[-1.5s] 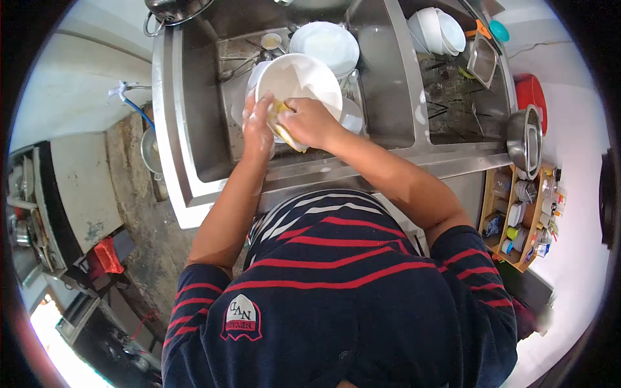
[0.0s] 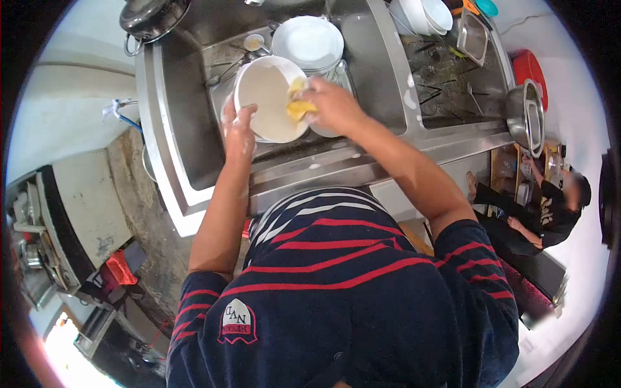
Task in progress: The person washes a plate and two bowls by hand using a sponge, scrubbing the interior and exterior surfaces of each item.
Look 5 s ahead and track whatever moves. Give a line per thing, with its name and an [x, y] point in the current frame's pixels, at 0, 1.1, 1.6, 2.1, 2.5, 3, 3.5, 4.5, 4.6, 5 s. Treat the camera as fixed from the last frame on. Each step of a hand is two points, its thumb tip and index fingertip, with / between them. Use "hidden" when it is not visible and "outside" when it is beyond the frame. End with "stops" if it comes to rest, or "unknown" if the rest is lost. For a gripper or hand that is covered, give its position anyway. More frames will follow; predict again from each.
yellow sponge: [300, 101] [365, 67] [365, 67] [446, 64] [440, 71] [438, 69] [442, 67] [337, 62] [313, 87] [295, 91]
deep white bowl: [273, 99] [331, 112] [330, 117] stops
shallow white bowl: [438, 15] [438, 15] [438, 15] [438, 15] [438, 15] [436, 10] [442, 13] [327, 67] [309, 75] [273, 93]
left hand: [248, 104]/[243, 86] [312, 97]/[308, 94] [320, 91]/[315, 82] [409, 17]/[409, 12] outside outside outside [315, 60]/[307, 62] [281, 65]/[280, 64] [249, 86]/[251, 80]
right hand: [306, 112]/[300, 93] [374, 73]/[375, 59] [377, 70]/[371, 60] [457, 67]/[451, 59] [447, 72]/[440, 64] [446, 70]/[437, 63] [450, 68]/[444, 62] [347, 77]/[342, 54] [326, 97]/[317, 74] [306, 98]/[303, 84]

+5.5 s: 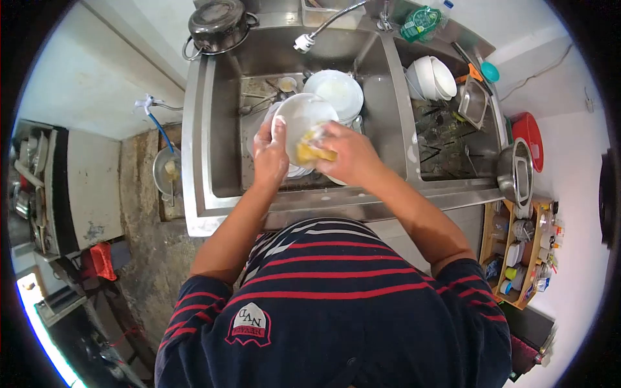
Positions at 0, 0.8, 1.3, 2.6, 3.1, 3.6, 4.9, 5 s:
yellow sponge: [312, 147] [293, 139] [295, 154] [297, 159] [316, 157] [309, 160] [301, 164] [293, 150]
shallow white bowl: [305, 129] [281, 130] [306, 142] [298, 125] [301, 126] [301, 129] [308, 133] [311, 130]
left hand: [283, 116]/[289, 110] [257, 115]/[262, 108] [285, 118]/[290, 118] [273, 121]/[271, 107] [279, 137]/[282, 133] [280, 147]/[276, 128] [284, 113]/[283, 113] [280, 112]/[282, 115]
right hand: [319, 152]/[318, 136] [303, 152]/[297, 136] [307, 162]/[297, 144] [315, 164]/[303, 149] [327, 164]/[314, 150] [327, 171]/[312, 156] [313, 164]/[312, 153] [301, 161]/[298, 149]

